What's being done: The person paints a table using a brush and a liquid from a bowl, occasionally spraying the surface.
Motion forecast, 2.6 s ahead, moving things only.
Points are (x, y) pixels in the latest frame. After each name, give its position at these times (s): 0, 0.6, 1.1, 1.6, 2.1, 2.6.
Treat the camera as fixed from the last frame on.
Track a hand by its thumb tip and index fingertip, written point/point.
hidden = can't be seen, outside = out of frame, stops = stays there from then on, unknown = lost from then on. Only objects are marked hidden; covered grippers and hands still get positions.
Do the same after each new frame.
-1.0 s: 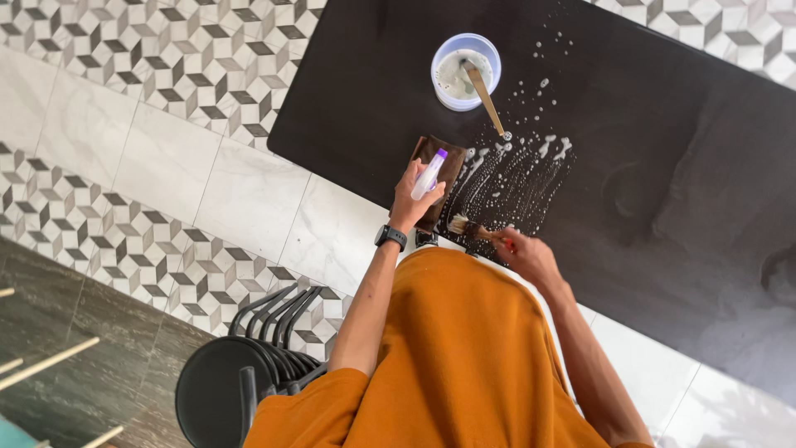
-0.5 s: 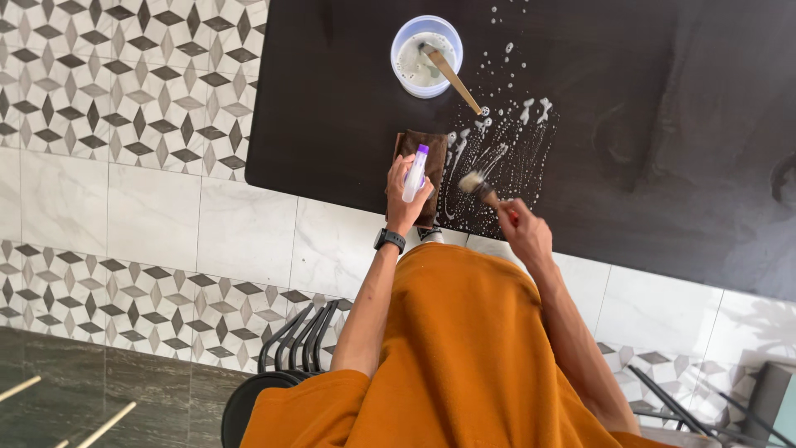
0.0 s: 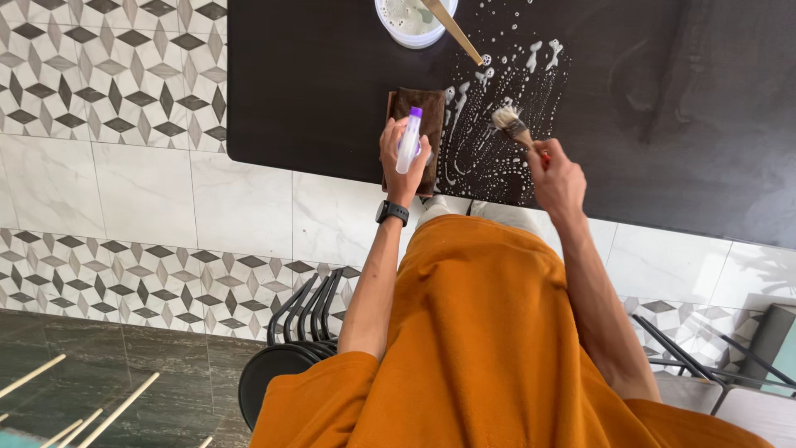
paintbrush with red-tipped wooden handle: (522, 136) (548, 109) (513, 167) (514, 119) (533, 53) (489, 161)
right hand: (532, 151)/(538, 149) (562, 121)/(569, 115) (537, 173)/(535, 167) (532, 132)/(536, 129) (548, 67)/(551, 62) (512, 168)/(509, 162)

